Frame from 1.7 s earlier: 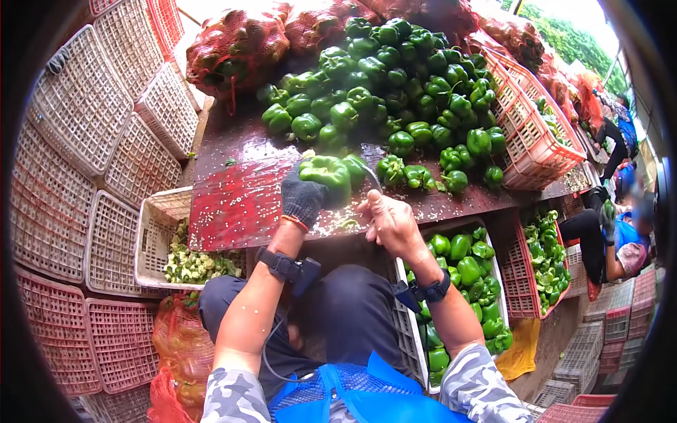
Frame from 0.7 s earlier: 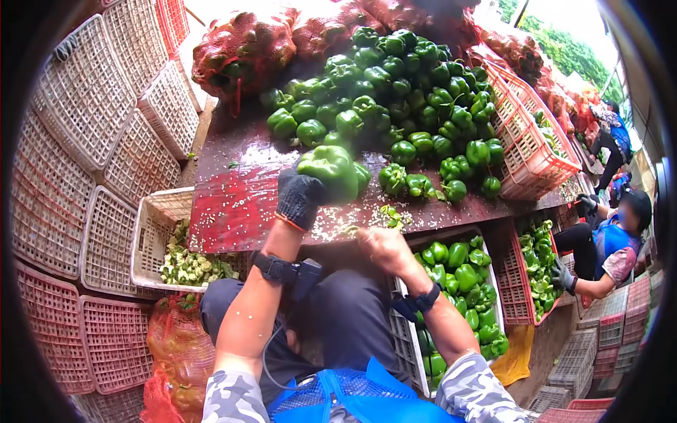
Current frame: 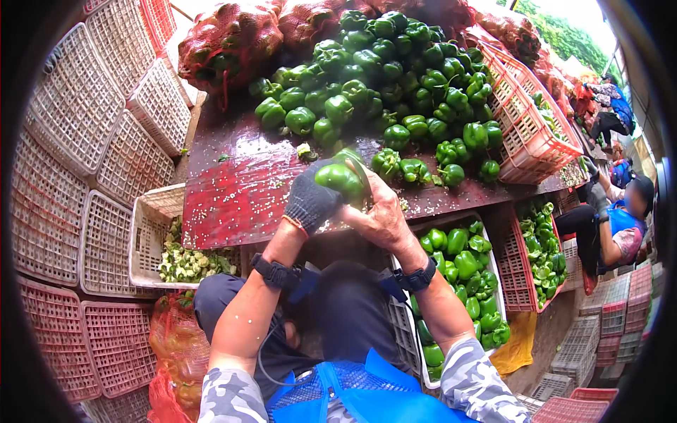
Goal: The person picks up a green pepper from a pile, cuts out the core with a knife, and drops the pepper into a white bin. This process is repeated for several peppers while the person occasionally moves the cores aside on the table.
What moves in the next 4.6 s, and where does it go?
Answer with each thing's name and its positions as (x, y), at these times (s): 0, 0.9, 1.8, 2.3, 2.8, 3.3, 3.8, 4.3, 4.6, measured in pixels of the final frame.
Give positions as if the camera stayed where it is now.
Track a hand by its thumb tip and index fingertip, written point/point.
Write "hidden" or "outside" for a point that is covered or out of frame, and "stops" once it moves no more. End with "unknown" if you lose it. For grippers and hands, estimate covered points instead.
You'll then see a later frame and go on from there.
curved knife: (363, 173) (380, 184) hidden hidden hidden hidden hidden hidden hidden
large green pepper: (341, 182) (349, 200) (330, 171) (344, 193) (353, 219) (345, 218) (343, 229) (341, 199) (339, 200)
left hand: (344, 191)/(343, 171) (340, 210)/(342, 197) (321, 169)/(329, 164) (337, 184)/(339, 183) (342, 220)/(344, 213) (339, 225)/(347, 213) (348, 222)/(354, 195) (345, 214)/(345, 183) (349, 211)/(343, 183)
right hand: (344, 206)/(353, 162) (362, 212)/(351, 186) (471, 320)/(487, 306) (451, 320)/(463, 309) (411, 260)/(421, 229) (359, 227)/(355, 199) (352, 231)/(344, 200) (350, 213)/(350, 199) (348, 210)/(348, 194)

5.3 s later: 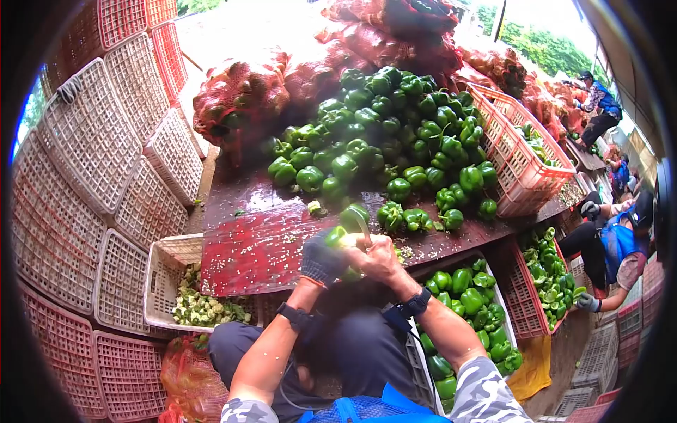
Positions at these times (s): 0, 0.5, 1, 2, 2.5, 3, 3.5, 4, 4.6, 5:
curved knife: (364, 229) (364, 223) (353, 225) (345, 223) (341, 211) (385, 238) (521, 328) hidden hidden hidden
large green pepper: (341, 245) (334, 240) (335, 242) (322, 247) (309, 234) (353, 250) (502, 322) hidden hidden hidden
left hand: (349, 247)/(342, 234) (344, 240)/(337, 229) (343, 243)/(336, 230) (317, 244)/(311, 245) (297, 234)/(299, 239) (339, 245)/(339, 225) (346, 242)/(349, 216) (323, 231)/(333, 212) (335, 216)/(339, 201) (363, 223)/(362, 216)
right hand: (347, 249)/(345, 243) (343, 243)/(340, 238) (341, 248)/(336, 244) (336, 240)/(333, 234) (344, 228)/(339, 220) (380, 241)/(365, 258) (499, 328)/(509, 317) (484, 339)/(495, 327) (472, 313)/(481, 307) (425, 299)/(431, 290)

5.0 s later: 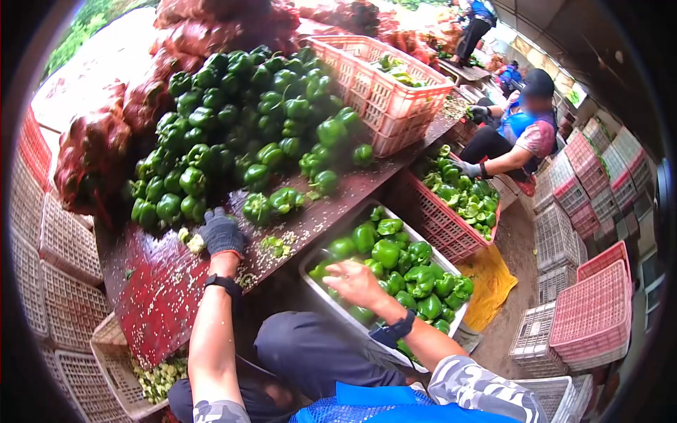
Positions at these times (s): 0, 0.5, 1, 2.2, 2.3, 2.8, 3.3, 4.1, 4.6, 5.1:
curved knife: hidden (267, 217) (265, 236) (234, 240) (232, 246) (232, 237) (240, 240) (249, 223) hidden hidden
green pepper: (229, 229) (241, 235) (229, 254) (219, 264) (215, 256) (218, 257) (217, 268) (187, 276) (207, 280) (210, 282)
left hand: (233, 229)/(230, 223) (256, 245)/(243, 217) (240, 262)/(226, 234) (225, 264)/(225, 254) (226, 259)/(222, 248) (218, 256)/(215, 243) (230, 269)/(218, 254) (180, 270)/(185, 262) (202, 274)/(210, 276) (212, 277)/(212, 275)
right hand: (327, 281)/(330, 267) (262, 225)/(251, 237) (247, 281)/(241, 226) (247, 259)/(242, 246) (229, 265)/(222, 235) (219, 267)/(217, 245) (224, 273)/(216, 255) (227, 243)/(222, 236) (217, 285)/(198, 256) (214, 284)/(205, 268)

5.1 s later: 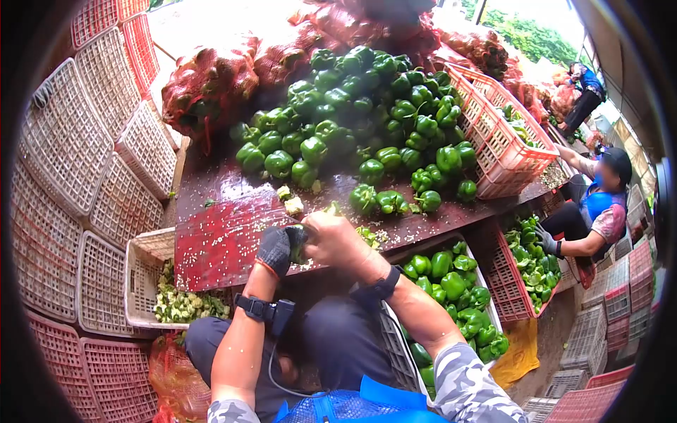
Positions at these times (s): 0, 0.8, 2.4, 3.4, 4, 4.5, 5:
curved knife: hidden (316, 205) (335, 207) hidden hidden hidden (389, 189)
green pepper: (299, 243) (298, 238) (311, 227) (497, 350) hidden hidden hidden
left hand: (299, 240)/(300, 238) (294, 227)/(294, 224) (313, 225)/(319, 205) (320, 224)/(336, 214) (330, 234)/(344, 224) (321, 236)/(333, 225) (292, 226)/(307, 229)
right hand: (307, 245)/(306, 228) (302, 232)/(308, 223) (318, 238)/(328, 218) (493, 356)/(505, 345) (471, 362)/(488, 349) (480, 332)/(494, 318) (397, 205)/(394, 193)

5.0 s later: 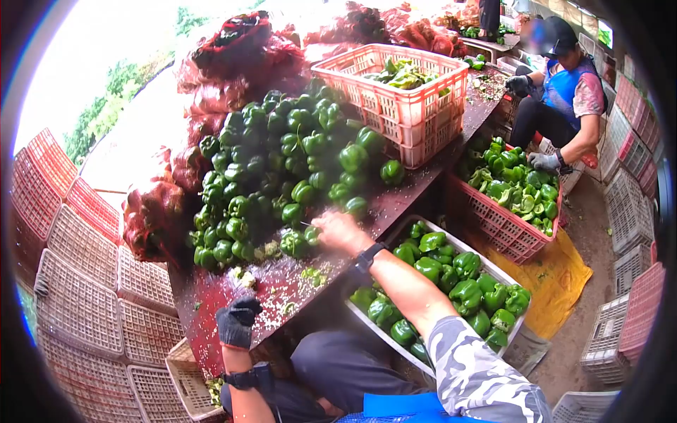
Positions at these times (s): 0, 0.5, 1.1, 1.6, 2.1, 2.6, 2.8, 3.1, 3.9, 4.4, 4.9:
curved knife: (308, 224) (327, 225) (275, 251) (214, 267) (196, 269) (206, 271) (206, 272) (208, 276) (213, 276) (229, 266) (238, 270)
green pepper: (315, 234) (304, 244) (256, 270) (204, 280) (192, 282) (201, 288) (195, 288) (203, 286) (202, 287) (214, 289) (223, 294)
left hand: (236, 303)/(248, 300) (284, 282)/(279, 258) (263, 276)/(258, 261) (210, 285)/(202, 275) (190, 285)/(183, 282) (189, 282)/(196, 279) (184, 284)/(196, 278) (199, 285)/(201, 275) (205, 286)/(200, 282) (187, 288)/(206, 277) (197, 283)/(206, 280)
right hand: (323, 234)/(315, 225) (319, 243)/(318, 240) (269, 283)/(266, 263) (214, 291)/(210, 283) (197, 291)/(195, 285) (200, 294)/(204, 285) (199, 296)/(201, 286) (207, 303)/(205, 290) (207, 292)/(206, 287) (221, 287)/(220, 286) (227, 289)/(229, 289)

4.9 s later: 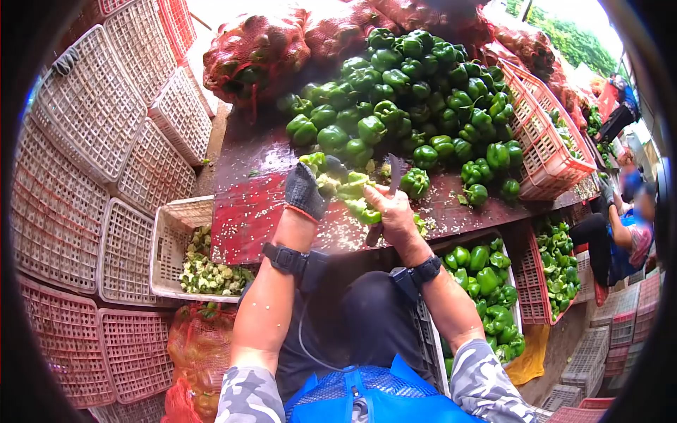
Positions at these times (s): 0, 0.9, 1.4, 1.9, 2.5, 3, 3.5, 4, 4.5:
curved knife: (395, 178) (349, 180) (366, 178) (368, 177) (360, 163) (374, 191) (399, 192) (455, 260) hidden
green pepper: (341, 187) (333, 182) (336, 183) (333, 178) (294, 190) (352, 211) (371, 209) (447, 247) hidden
left hand: (313, 155)/(328, 159) (342, 199)/(346, 188) (344, 194)/(341, 189) (338, 185)/(332, 187) (283, 173)/(289, 176) (325, 179)/(326, 183) (362, 198)/(367, 187) (371, 202)/(382, 185) (345, 212)/(359, 196)
right hand: (367, 189)/(358, 187) (338, 207)/(338, 182) (346, 212)/(339, 202) (344, 208)/(345, 196) (343, 191)/(350, 179) (361, 214)/(368, 209) (382, 201)/(372, 202) (451, 245)/(449, 230) (498, 304)/(504, 295)

